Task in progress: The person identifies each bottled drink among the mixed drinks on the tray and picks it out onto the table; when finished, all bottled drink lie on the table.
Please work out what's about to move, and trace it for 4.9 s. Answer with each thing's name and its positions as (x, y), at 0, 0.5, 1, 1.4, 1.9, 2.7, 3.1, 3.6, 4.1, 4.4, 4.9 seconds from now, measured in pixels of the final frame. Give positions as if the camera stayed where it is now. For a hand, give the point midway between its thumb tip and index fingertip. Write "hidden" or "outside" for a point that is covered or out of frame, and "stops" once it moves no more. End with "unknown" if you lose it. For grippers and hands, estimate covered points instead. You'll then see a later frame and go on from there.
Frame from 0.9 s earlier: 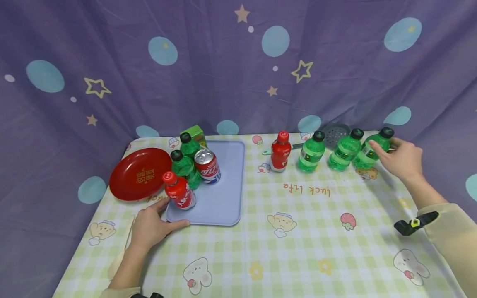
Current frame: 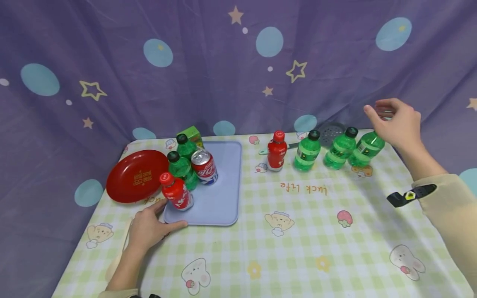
small red bottle with red cap: (176, 192) (176, 192) (176, 192) (176, 192) (176, 192) (176, 192) (176, 192) (174, 191) (175, 196) (176, 195) (195, 184)
right hand: (367, 106) (320, 95) (267, 108) (230, 119) (191, 138) (170, 171) (164, 178) (160, 186) (162, 194) (164, 194) (183, 184)

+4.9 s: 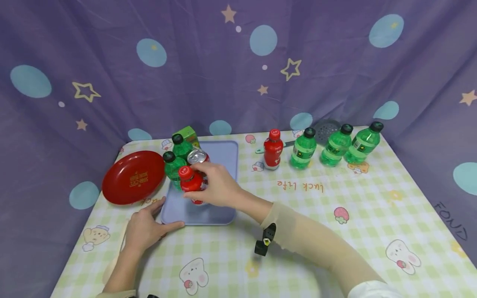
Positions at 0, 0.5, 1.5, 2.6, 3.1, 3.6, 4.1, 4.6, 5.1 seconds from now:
small red bottle with red cap: (192, 184) (218, 178) (266, 172) (278, 173) stops
right hand: (179, 184) (206, 177) (256, 169) (269, 169) (268, 169) (267, 151) (229, 135) (191, 138) (168, 148)

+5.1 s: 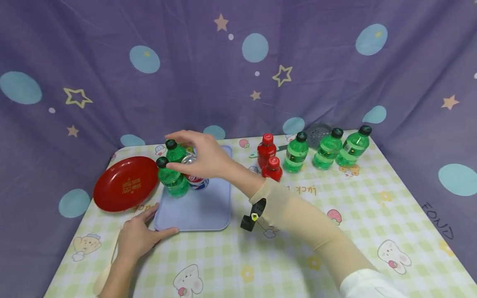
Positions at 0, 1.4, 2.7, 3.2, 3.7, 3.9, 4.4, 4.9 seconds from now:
green soda bottle with black cap: (172, 178) (170, 176) (166, 186) (178, 178) (213, 178) (230, 178) (270, 178) (300, 177)
right hand: (161, 153) (152, 170) (153, 185) (164, 176) (200, 178) (218, 178) (261, 174) (297, 172)

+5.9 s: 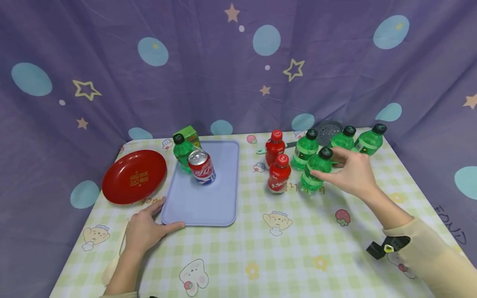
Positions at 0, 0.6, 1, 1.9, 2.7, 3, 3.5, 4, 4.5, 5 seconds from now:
right hand: (315, 165) (310, 165) (309, 166) (281, 124) (197, 100) (178, 106) (168, 126) (171, 141) (171, 145) (172, 145)

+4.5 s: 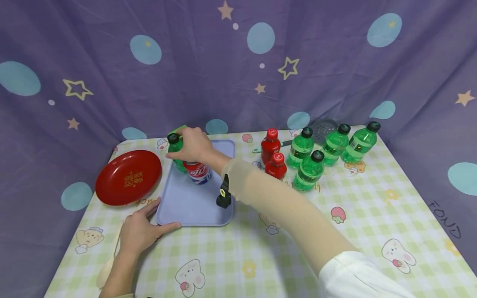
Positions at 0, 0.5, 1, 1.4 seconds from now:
green soda bottle with black cap: (177, 153) (178, 153) (177, 134) (190, 115)
right hand: (165, 145) (167, 145) (161, 127) (172, 105)

